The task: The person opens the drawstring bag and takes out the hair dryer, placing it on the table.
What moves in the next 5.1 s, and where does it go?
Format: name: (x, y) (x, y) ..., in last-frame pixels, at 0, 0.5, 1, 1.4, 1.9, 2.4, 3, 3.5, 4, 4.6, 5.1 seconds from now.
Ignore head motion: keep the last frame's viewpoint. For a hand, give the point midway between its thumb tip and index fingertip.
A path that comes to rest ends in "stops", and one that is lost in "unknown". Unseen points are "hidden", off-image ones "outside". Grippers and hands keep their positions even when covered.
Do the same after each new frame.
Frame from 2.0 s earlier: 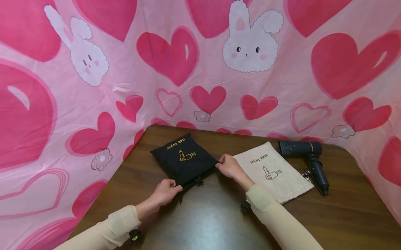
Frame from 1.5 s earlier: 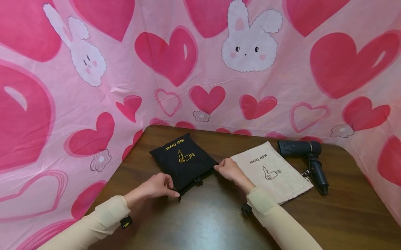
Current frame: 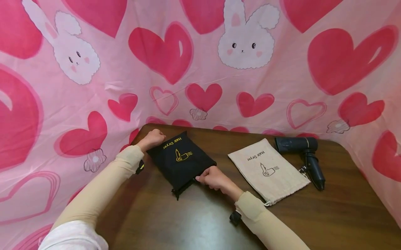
right hand: (201, 184) (199, 184) (199, 182) (199, 182) (201, 182) (201, 184) (202, 184) (203, 186) (204, 187) (203, 190) (206, 191)

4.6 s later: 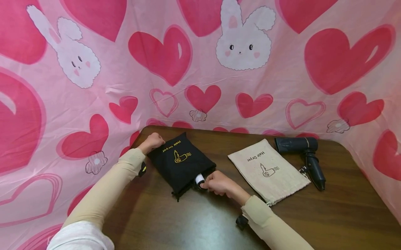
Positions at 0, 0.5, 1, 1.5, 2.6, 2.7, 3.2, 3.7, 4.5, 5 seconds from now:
right hand: (203, 191) (205, 191) (207, 193) (206, 190) (202, 183) (202, 182) (201, 181) (200, 182) stops

